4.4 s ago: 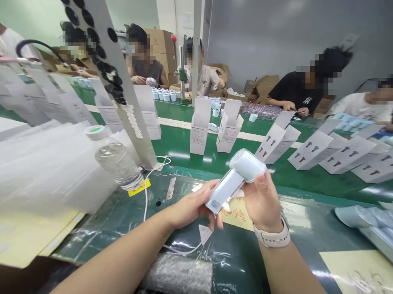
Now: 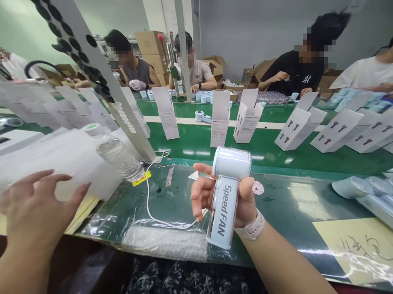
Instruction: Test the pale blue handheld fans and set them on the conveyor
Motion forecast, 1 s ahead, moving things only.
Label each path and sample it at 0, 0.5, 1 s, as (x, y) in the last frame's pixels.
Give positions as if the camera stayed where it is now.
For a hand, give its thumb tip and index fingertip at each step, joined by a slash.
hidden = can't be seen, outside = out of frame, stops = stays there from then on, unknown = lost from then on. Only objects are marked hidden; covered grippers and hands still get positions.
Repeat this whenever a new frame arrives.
pale blue handheld fan: (227, 193) (231, 193) (214, 182)
right hand: (253, 176)/(197, 168) (257, 174)/(200, 168) (214, 167)/(205, 172)

